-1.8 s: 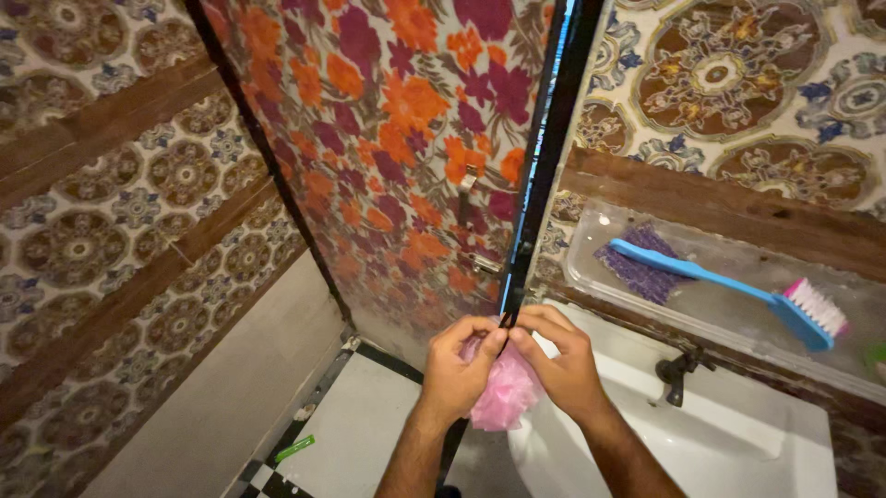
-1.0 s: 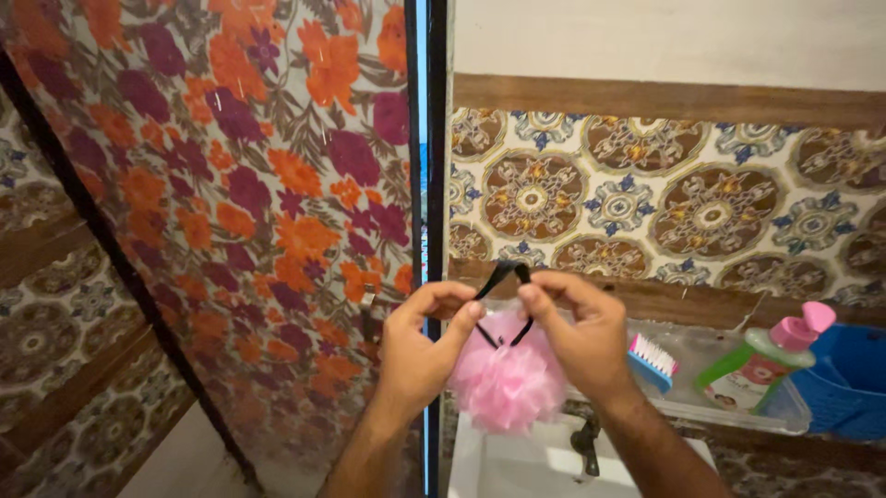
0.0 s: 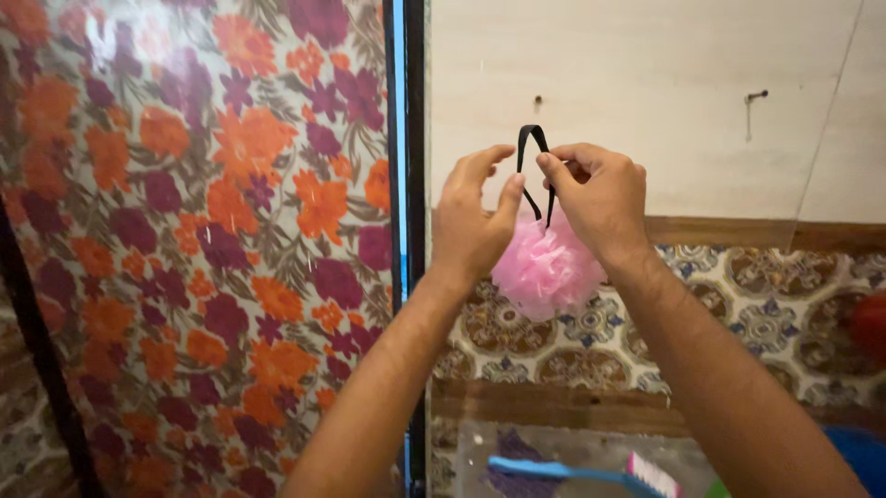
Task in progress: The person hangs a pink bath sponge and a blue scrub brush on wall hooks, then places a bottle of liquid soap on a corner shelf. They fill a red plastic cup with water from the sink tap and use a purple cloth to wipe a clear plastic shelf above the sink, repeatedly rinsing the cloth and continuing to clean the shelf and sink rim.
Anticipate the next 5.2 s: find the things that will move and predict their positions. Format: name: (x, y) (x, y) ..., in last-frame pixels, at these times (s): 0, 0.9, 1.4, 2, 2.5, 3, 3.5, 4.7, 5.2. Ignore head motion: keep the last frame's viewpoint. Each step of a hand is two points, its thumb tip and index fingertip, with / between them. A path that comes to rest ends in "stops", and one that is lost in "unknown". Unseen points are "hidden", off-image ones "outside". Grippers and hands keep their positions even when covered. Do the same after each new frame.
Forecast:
pink mesh bath sponge: (547, 266) (535, 175) (533, 172) (530, 172) (532, 180) (534, 212) (531, 226) stops
blue scrub brush: (588, 476) (588, 476) (588, 476) (588, 476) (588, 476) (588, 476) (588, 476) (588, 476) (565, 461)
left hand: (520, 176)/(508, 144) (505, 86)/(514, 64) (506, 94)/(521, 72) (507, 97)/(523, 66) (512, 95)/(519, 69) (529, 124)/(539, 89) (526, 142)/(526, 121) (473, 386)/(471, 349) (471, 438)/(470, 403)
right hand: (544, 157)/(547, 156) (567, 92)/(559, 87) (555, 95)/(556, 81) (545, 96)/(550, 75) (547, 96)/(548, 74) (539, 117)/(540, 109) (539, 144)/(541, 119) (539, 414)/(540, 388) (548, 494)/(548, 459)

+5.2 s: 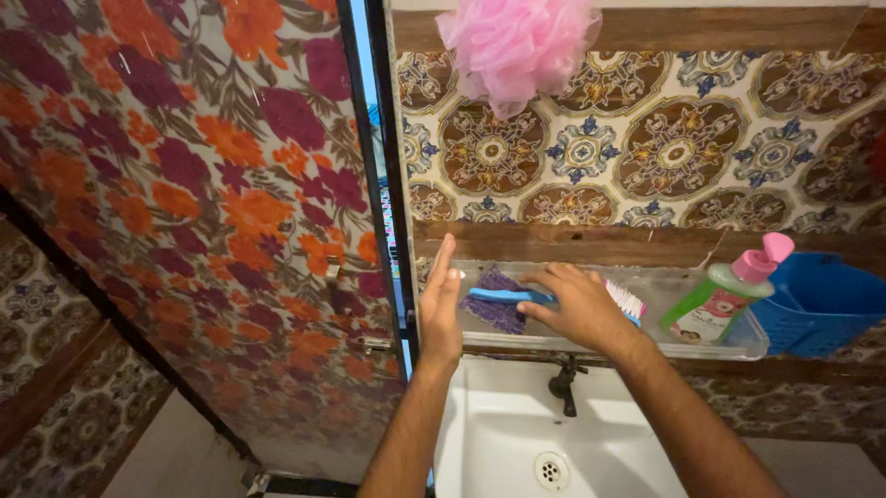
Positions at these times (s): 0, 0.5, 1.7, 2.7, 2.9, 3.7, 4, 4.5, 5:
blue scrub brush: (543, 299) (545, 300) (763, 154) outside outside outside (857, 100) stops
left hand: (450, 273)/(450, 239) (448, 280)/(448, 248) (589, 153)/(595, 101) outside outside outside (761, 67)/(754, 33) (696, 176)/(700, 149) (658, 248)/(657, 221)
right hand: (522, 312)/(525, 283) (536, 306)/(535, 287) (672, 157)/(695, 120) outside outside outside (842, 26)/outside (786, 204)/(842, 165) (726, 308)/(799, 263)

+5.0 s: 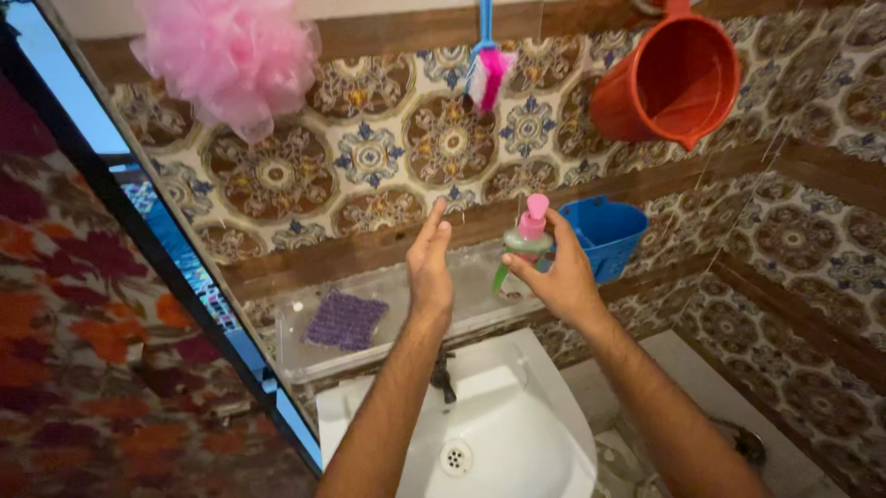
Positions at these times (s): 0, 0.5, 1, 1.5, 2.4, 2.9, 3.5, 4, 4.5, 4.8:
green soap bottle with pink pump: (523, 256) (515, 257) (385, 294) (85, 489) hidden hidden hidden hidden hidden hidden
left hand: (443, 227)/(441, 205) (374, 292)/(376, 262) (248, 391)/(240, 346) outside unknown
right hand: (507, 261)/(542, 209) (504, 273)/(528, 236) (383, 321)/(396, 261) outside/(88, 441) unknown

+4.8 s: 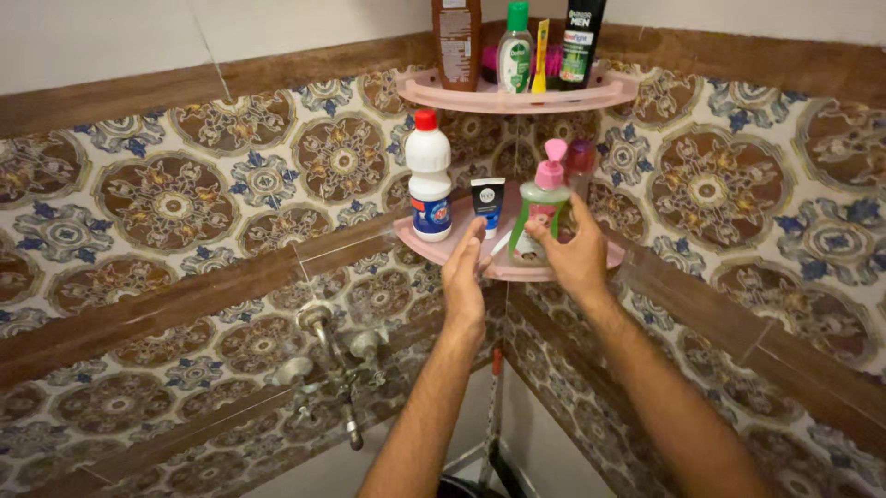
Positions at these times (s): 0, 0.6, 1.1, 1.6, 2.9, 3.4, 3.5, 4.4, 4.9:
green soap bottle with pink pump: (540, 212) (539, 219) (521, 232) (521, 232) hidden hidden hidden hidden hidden
left hand: (471, 241)/(479, 221) (473, 245)/(478, 227) (428, 271)/(437, 248) outside/(145, 469) unknown
right hand: (528, 226)/(557, 194) (527, 238)/(558, 202) (518, 267)/(567, 228) (317, 428)/(338, 371) unknown

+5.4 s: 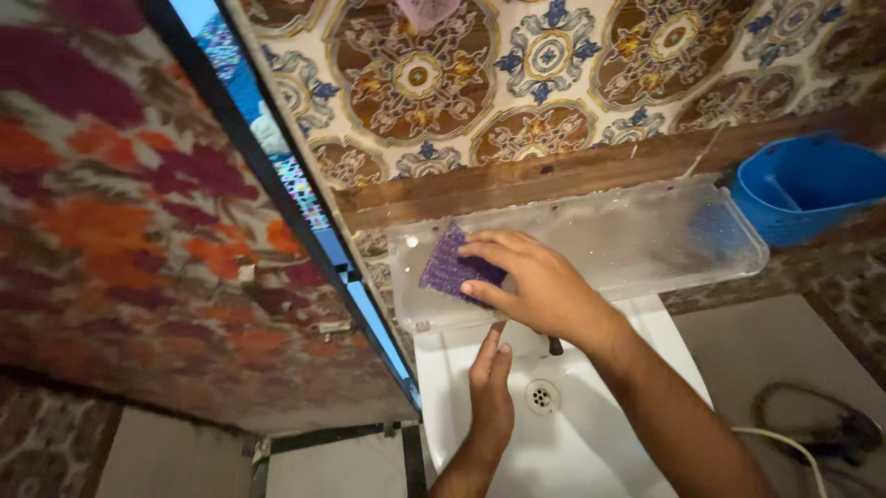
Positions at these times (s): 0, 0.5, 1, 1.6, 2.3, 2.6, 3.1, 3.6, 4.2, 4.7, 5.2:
purple cloth: (458, 266) (478, 251) (740, 260) outside outside outside outside (855, 367) (607, 343) (541, 308) (541, 304)
red plastic cup: hidden hidden outside outside outside outside outside (851, 391) (588, 407) (554, 408) (551, 397)
metal tap handle: (558, 313) (558, 313) (558, 313) (558, 313) (558, 313) (558, 313) (558, 313) (558, 313) (558, 313) (535, 305) (534, 303)
left hand: (505, 347)/(503, 322) (537, 412)/(534, 362) (721, 392)/(706, 331) outside outside outside outside (822, 446)/(810, 421) (578, 444)/(568, 429) (534, 438)/(537, 422) (539, 430)/(535, 417)
right hand: (468, 292)/(467, 252) (503, 261)/(489, 234) (799, 268)/(783, 235) outside outside outside outside outside/(878, 350) (598, 353)/(606, 335) (536, 317)/(549, 306) (552, 302)/(544, 296)

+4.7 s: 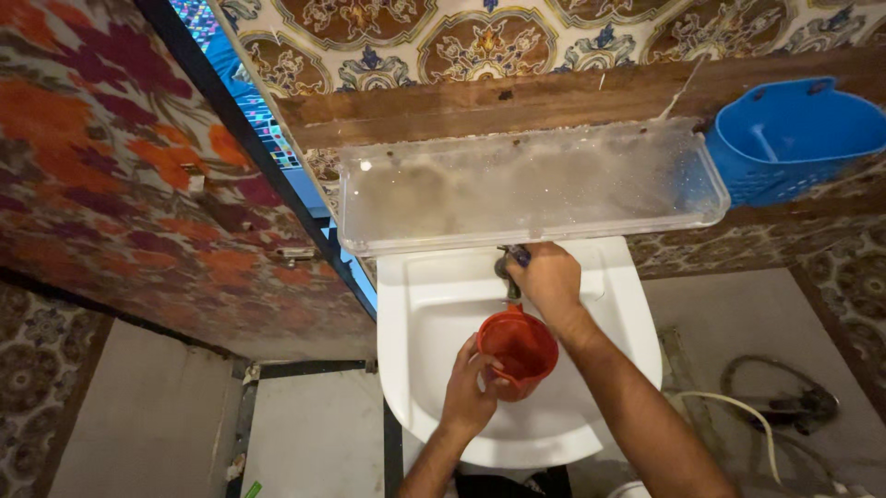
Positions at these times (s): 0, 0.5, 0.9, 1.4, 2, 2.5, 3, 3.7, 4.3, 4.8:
purple cloth: (518, 255) (516, 249) (520, 253) (534, 257) (525, 253) (523, 251) (552, 298) (574, 310) (641, 217) (721, 234)
red plastic cup: (516, 351) (514, 341) (512, 345) (516, 348) (516, 347) (518, 350) (516, 360) (327, 361) (274, 230) (325, 208)
left hand: (494, 378)/(498, 364) (500, 371)/(497, 359) (503, 372)/(500, 360) (511, 376)/(501, 360) (506, 378)/(499, 365) (512, 381)/(499, 357) (524, 393)/(496, 376) (380, 407)/(328, 431) (346, 276)/(333, 261) (415, 233)/(403, 212)
right hand: (508, 262)/(523, 252) (526, 248)/(519, 241) (527, 249)/(518, 241) (533, 260)/(528, 244) (514, 253)/(523, 241) (505, 247)/(529, 239) (533, 286)/(549, 262) (567, 299)/(551, 274) (647, 210)/(646, 166) (719, 224)/(721, 190)

